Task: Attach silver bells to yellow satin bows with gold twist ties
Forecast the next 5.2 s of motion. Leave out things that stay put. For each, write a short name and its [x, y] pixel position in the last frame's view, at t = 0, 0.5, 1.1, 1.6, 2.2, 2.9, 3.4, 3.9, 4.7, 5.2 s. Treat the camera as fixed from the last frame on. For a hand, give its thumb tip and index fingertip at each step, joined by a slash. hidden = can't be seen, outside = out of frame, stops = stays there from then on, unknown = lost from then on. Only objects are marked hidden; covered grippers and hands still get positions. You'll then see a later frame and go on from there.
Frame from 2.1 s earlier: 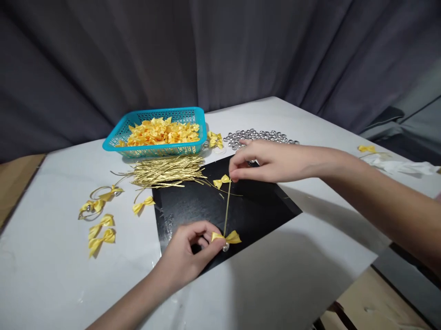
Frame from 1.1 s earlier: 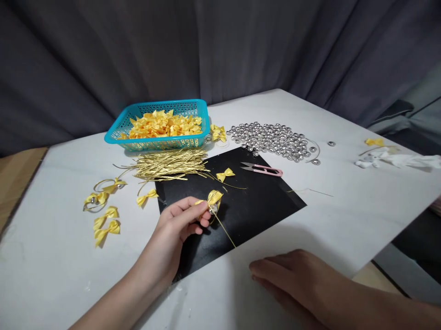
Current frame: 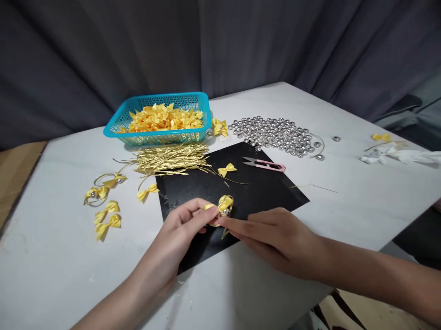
yellow satin bow with silver bell: [221, 206] [222, 208] [192, 181] [187, 177] [207, 193] [214, 198] [221, 204] [218, 208] [220, 205] [216, 206]
gold twist tie: [222, 223] [218, 225] [194, 201] [193, 188] [206, 208] [211, 219] [219, 220] [225, 216] [226, 214] [227, 219]
left hand: [219, 204]/[220, 221] [223, 207]/[221, 220] [189, 184]/[194, 189] [185, 178]/[187, 183] [209, 192]/[206, 202] [214, 198]/[213, 211] [221, 205]/[218, 216] [222, 207]/[220, 218] [221, 204]/[219, 214] [224, 204]/[221, 218]
right hand: [241, 233]/[219, 222] [234, 219]/[224, 228] [246, 234]/[233, 244] unknown

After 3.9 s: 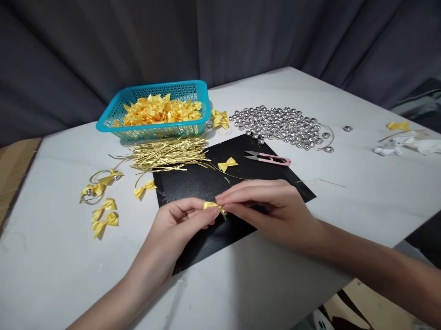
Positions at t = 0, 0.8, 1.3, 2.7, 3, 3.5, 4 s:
left hand: [221, 206]/[218, 217] [220, 203]/[218, 213] [223, 203]/[220, 217] [212, 198]/[212, 209] [212, 199]/[213, 211] [213, 201]/[215, 213] [215, 203]/[216, 213]
right hand: [230, 206]/[220, 209] [228, 199]/[222, 201] [229, 206]/[224, 212] [239, 208]/[236, 217] [239, 208]/[237, 219] [240, 209]/[239, 223] [240, 213]/[238, 227]

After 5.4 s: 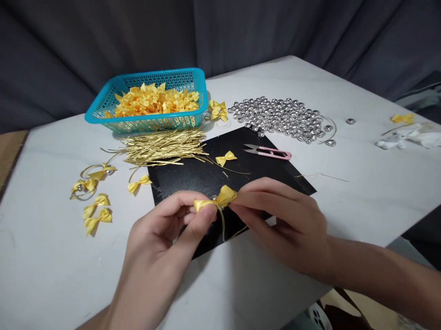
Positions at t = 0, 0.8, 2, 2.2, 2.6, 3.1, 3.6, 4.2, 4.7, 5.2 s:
yellow satin bow with silver bell: [216, 201] [215, 197] [218, 200] [218, 200] [218, 201] [217, 200] [209, 190] [204, 181] stops
gold twist tie: [223, 223] [220, 220] [224, 219] [225, 219] [225, 221] [223, 221] [214, 199] [203, 236] [207, 223] [207, 211]
left hand: [215, 203]/[213, 210] [213, 199]/[213, 206] [223, 205]/[222, 208] [223, 205]/[220, 207] [221, 200]/[217, 212] [223, 204]/[218, 208] [217, 196]/[207, 195] [204, 197]/[200, 194] [206, 214]/[204, 207] [192, 198]/[197, 205]
right hand: [239, 205]/[229, 213] [241, 207]/[230, 212] [229, 201]/[225, 210] [227, 201]/[226, 211] [227, 199]/[227, 207] [227, 197]/[227, 205] [242, 174]/[240, 179] [221, 240]/[211, 223] [222, 289]/[204, 282] [228, 221]/[188, 235]

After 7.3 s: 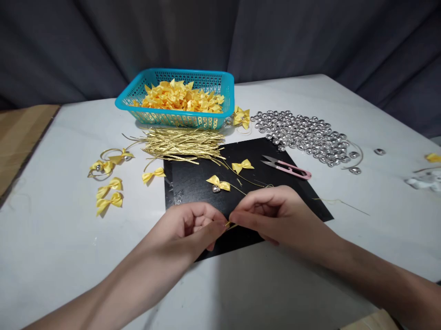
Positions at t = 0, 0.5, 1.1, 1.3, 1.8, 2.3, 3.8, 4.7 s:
gold twist tie: [229, 225] [229, 225] [229, 221] [227, 224] [230, 227] [228, 227] [231, 236] [237, 203]
left hand: [228, 218]/[217, 240] [229, 216]/[217, 245] [223, 214]/[220, 236] [224, 217]/[220, 239] [226, 223]/[216, 244] [228, 220]/[222, 242] [229, 236]/[219, 249] [228, 184]/[224, 181]
right hand: [223, 224]/[236, 224] [221, 223]/[235, 227] [223, 217]/[226, 218] [224, 228]/[232, 225] [231, 222]/[234, 228] [228, 224]/[229, 225] [232, 232]/[231, 241] [240, 199]/[245, 203]

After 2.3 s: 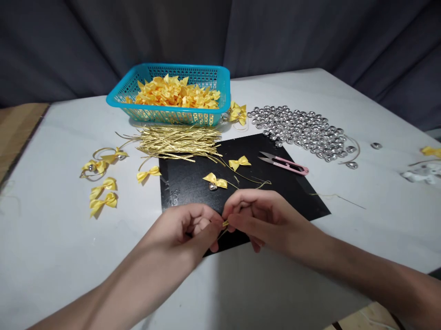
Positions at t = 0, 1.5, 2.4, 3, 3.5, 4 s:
yellow satin bow with silver bell: [215, 182] [215, 182] [220, 187] [232, 187] [232, 194] [232, 193]
gold twist tie: [225, 225] [227, 234] [233, 201] [232, 197] [232, 208] [233, 207]
left hand: [225, 219]/[219, 241] [226, 234]/[216, 248] [225, 181]/[220, 179] [228, 182]/[222, 186] [232, 192]/[223, 186] [232, 190]/[222, 184]
right hand: [225, 222]/[225, 223] [229, 230]/[227, 240] [236, 196]/[242, 201] [237, 195]/[244, 202] [237, 194]/[237, 202] [238, 192]/[237, 198]

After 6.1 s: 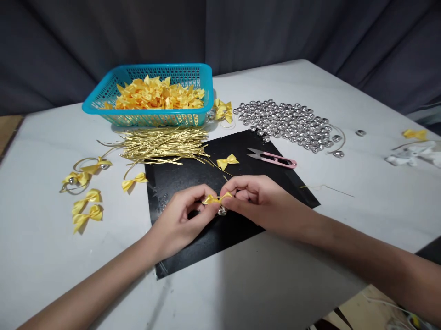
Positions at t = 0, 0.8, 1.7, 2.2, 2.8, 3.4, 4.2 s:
yellow satin bow with silver bell: [219, 201] [221, 210] [187, 172] [195, 180] [211, 197] [217, 202] [212, 203]
gold twist tie: [225, 198] [229, 200] [197, 185] [205, 193] [215, 222] [224, 223] [216, 234]
left hand: [224, 202]/[220, 211] [219, 211]/[215, 220] [192, 175]/[189, 184] [196, 183]/[194, 192] [212, 198]/[210, 212] [218, 203]/[214, 218] [213, 201]/[212, 221]
right hand: [220, 200]/[226, 204] [240, 182]/[261, 198] unknown

